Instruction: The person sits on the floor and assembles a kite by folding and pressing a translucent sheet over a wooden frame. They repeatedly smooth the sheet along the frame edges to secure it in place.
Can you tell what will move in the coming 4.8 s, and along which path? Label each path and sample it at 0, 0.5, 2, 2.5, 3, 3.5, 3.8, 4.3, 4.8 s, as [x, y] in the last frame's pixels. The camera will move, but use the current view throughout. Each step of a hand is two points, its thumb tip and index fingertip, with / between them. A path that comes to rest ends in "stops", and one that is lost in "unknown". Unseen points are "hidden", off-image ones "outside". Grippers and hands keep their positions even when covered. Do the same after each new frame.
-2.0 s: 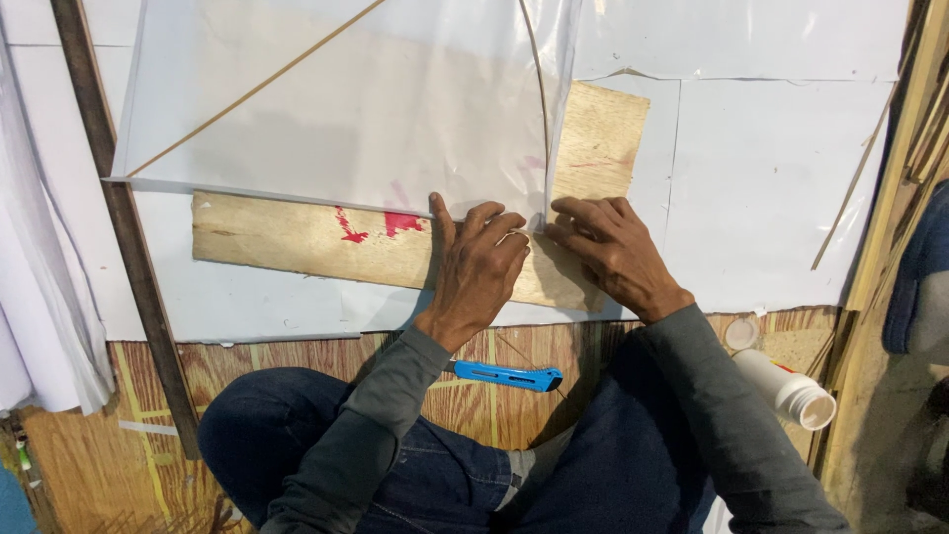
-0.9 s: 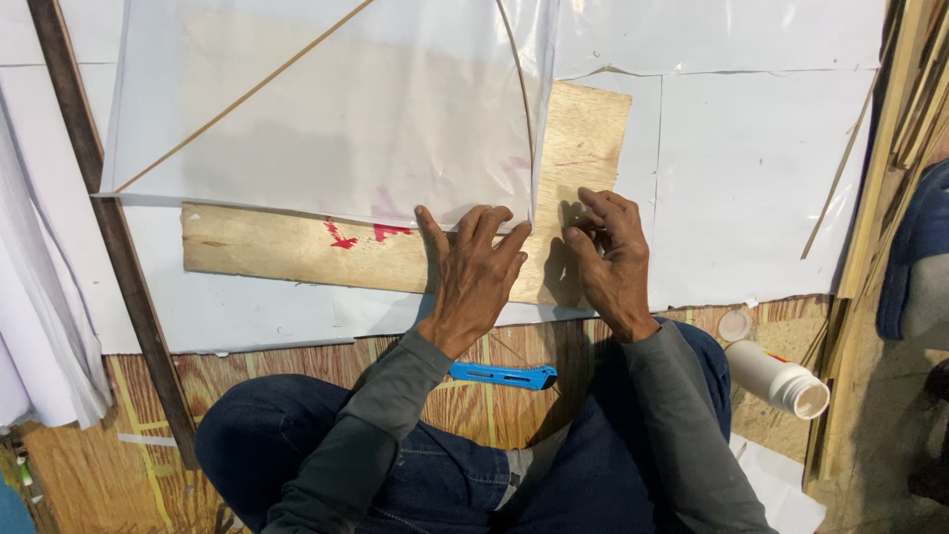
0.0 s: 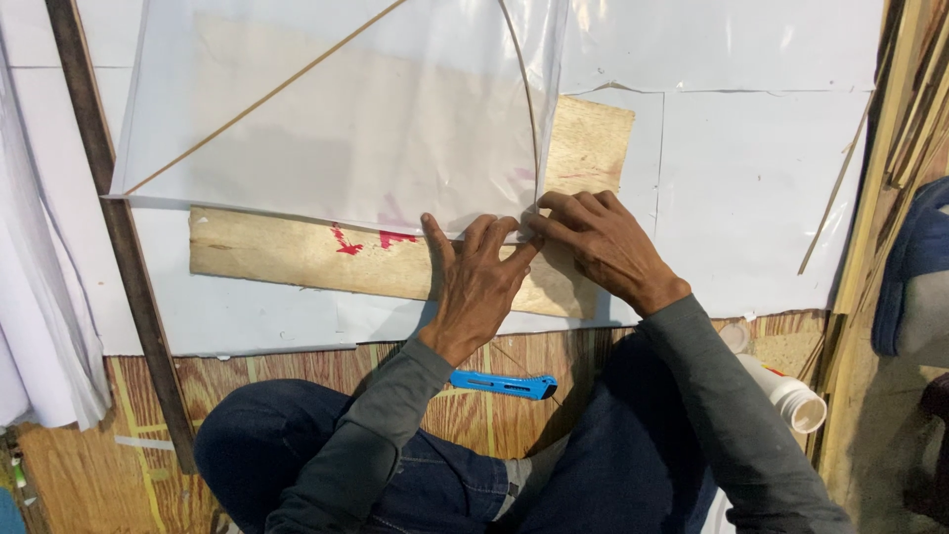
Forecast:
left hand: [526, 266]/[534, 248] [522, 269]/[535, 249] [518, 270]/[530, 273] [517, 271]/[527, 275] [519, 270]/[528, 273] [519, 270]/[528, 274] [519, 271]/[528, 274] [520, 268]/[529, 271] [507, 253]/[517, 226]
right hand: [569, 233]/[532, 219] [568, 237]/[542, 225] [576, 260]/[547, 223] [566, 260]/[552, 201] [563, 236]/[554, 183] [565, 252]/[549, 197] [570, 243]/[565, 190] [559, 223]/[543, 182] [560, 262]/[562, 235]

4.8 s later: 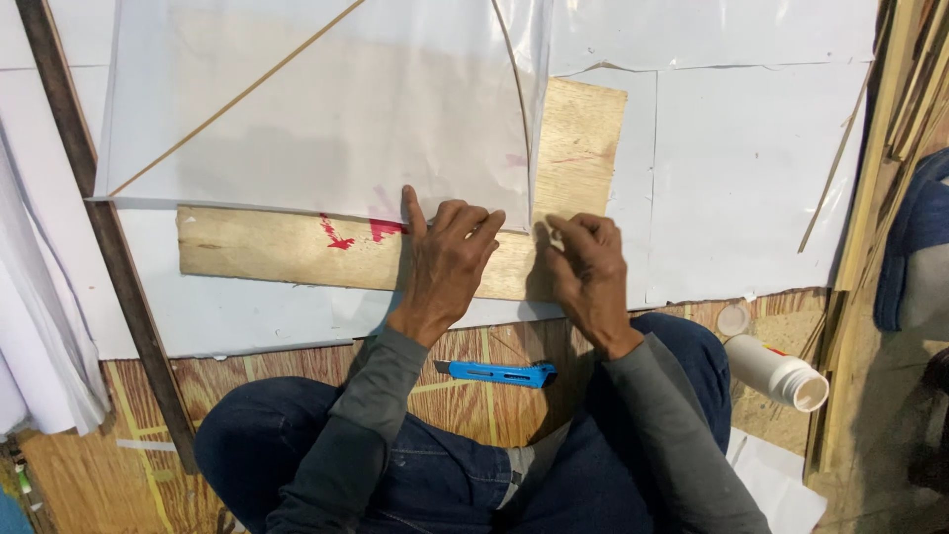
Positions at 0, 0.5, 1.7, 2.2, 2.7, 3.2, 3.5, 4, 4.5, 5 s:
translucent kite with wooden frame: [326, 104] [324, 105] [324, 107] [322, 101] [338, 100] [382, 85] [377, 81] [394, 66] [392, 67] [387, 75]
left hand: [493, 243]/[502, 215] [495, 238]/[501, 228] [494, 235]/[499, 228] [485, 232]/[493, 241] [489, 236]/[499, 243] [544, 212]/[554, 220] [485, 250]/[497, 210] [490, 252]/[496, 216] [493, 242]/[499, 212] [491, 237]/[498, 212]
right hand: [548, 250]/[549, 222] [539, 254]/[520, 233] [547, 253]/[526, 227] [793, 356]/[816, 335] [758, 412]/[793, 402] [756, 412]/[785, 407] [786, 415]/[817, 420] [619, 243]/[610, 203] [619, 233]/[600, 205] [622, 235]/[602, 215]

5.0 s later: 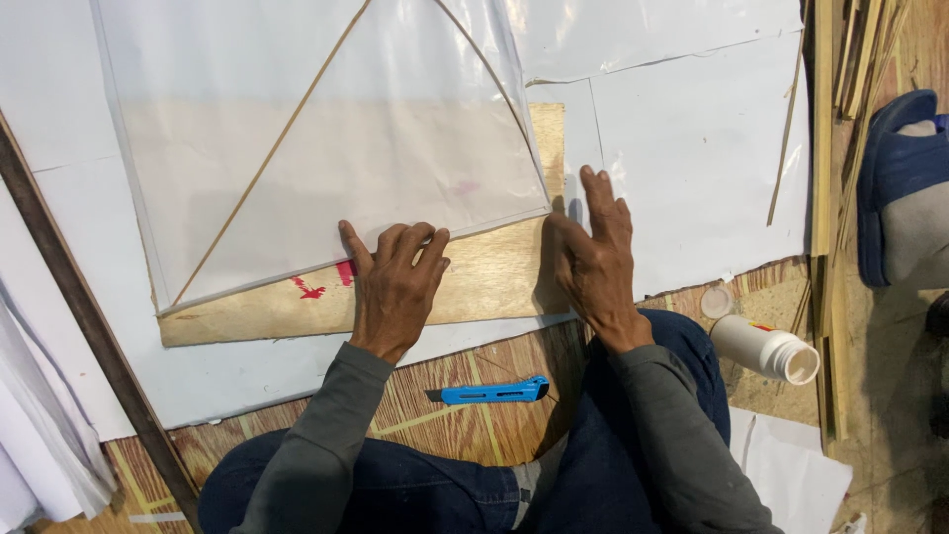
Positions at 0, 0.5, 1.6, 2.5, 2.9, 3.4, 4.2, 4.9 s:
translucent kite with wooden frame: [314, 126] [314, 129] [320, 131] [320, 131] [321, 129] [323, 133] [322, 135] [330, 139]
left hand: [444, 260]/[446, 235] [441, 255]/[444, 237] [436, 249]/[440, 243] [435, 249]/[439, 243] [435, 249]/[440, 243] [439, 247]/[440, 241] [436, 243]/[440, 251] [436, 255]/[436, 256]
right hand: [570, 237]/[548, 221] [560, 239]/[544, 209] [495, 262]/[498, 215] [511, 252]/[515, 210] [535, 246]/[547, 211] [469, 280]/[469, 234] [794, 387]/[811, 384] [752, 386]/[788, 374]

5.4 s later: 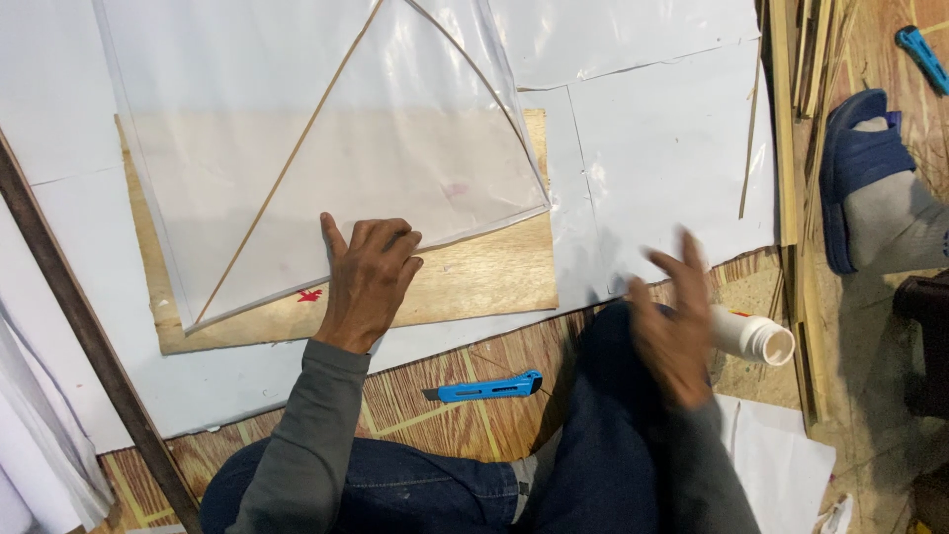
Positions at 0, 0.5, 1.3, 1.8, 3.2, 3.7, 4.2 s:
left hand: [417, 258]/[419, 237] [403, 244]/[406, 243] [408, 246]/[410, 241] stops
right hand: [630, 280]/[647, 255] [573, 229]/[565, 201] [529, 241]/[511, 215] [503, 241]/[505, 203] [442, 268]/[445, 226] [435, 275]/[436, 231] [457, 265]/[459, 220]

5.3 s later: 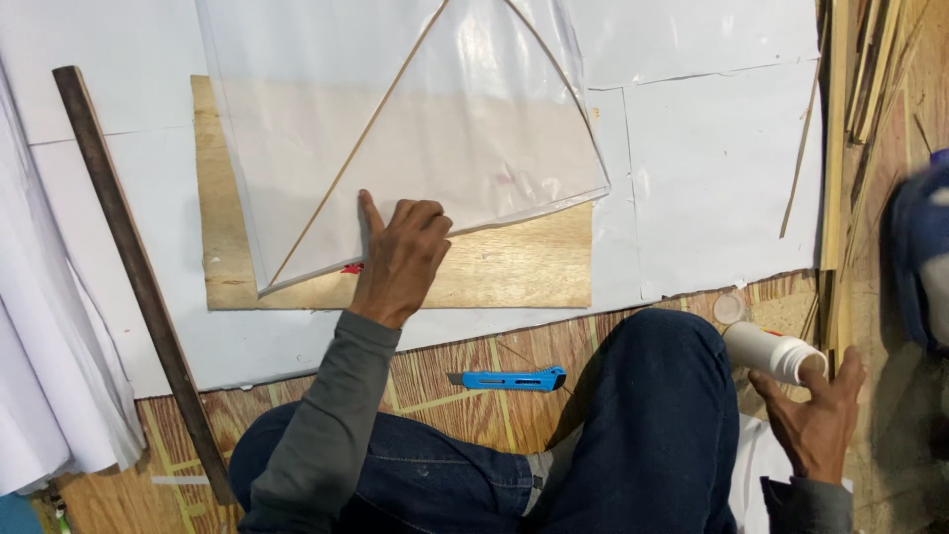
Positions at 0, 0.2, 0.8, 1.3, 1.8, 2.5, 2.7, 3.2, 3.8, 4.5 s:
translucent kite with wooden frame: [397, 114] [397, 116] [415, 112] stops
left hand: [445, 244]/[445, 234] [425, 242]/[424, 247] [448, 238]/[450, 248] [459, 247]/[458, 248] [462, 245]/[459, 243] stops
right hand: [757, 378]/[789, 376] [761, 387]/[799, 367] [770, 386]/[810, 364] [553, 245]/[550, 209] [502, 256]/[487, 224] [564, 226]/[575, 178] [548, 232]/[557, 186] [572, 226]/[589, 184] [547, 235]/[562, 188] [547, 226]/[560, 179]

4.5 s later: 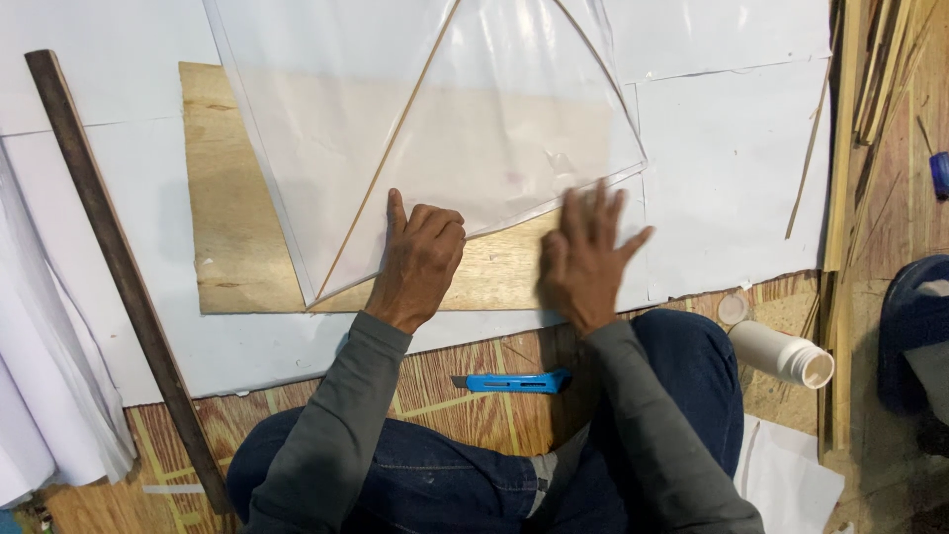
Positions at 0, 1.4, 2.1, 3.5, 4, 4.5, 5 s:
left hand: [459, 239]/[459, 240] [465, 245]/[462, 236] [434, 258]/[430, 214] [428, 257]/[432, 210] [440, 268]/[432, 207] stops
right hand: [551, 227]/[564, 179] [756, 395]/[794, 379] [675, 318]/[708, 287] [500, 248]/[492, 206] [467, 277]/[457, 235] [488, 257]/[485, 215] [527, 225]/[528, 184]

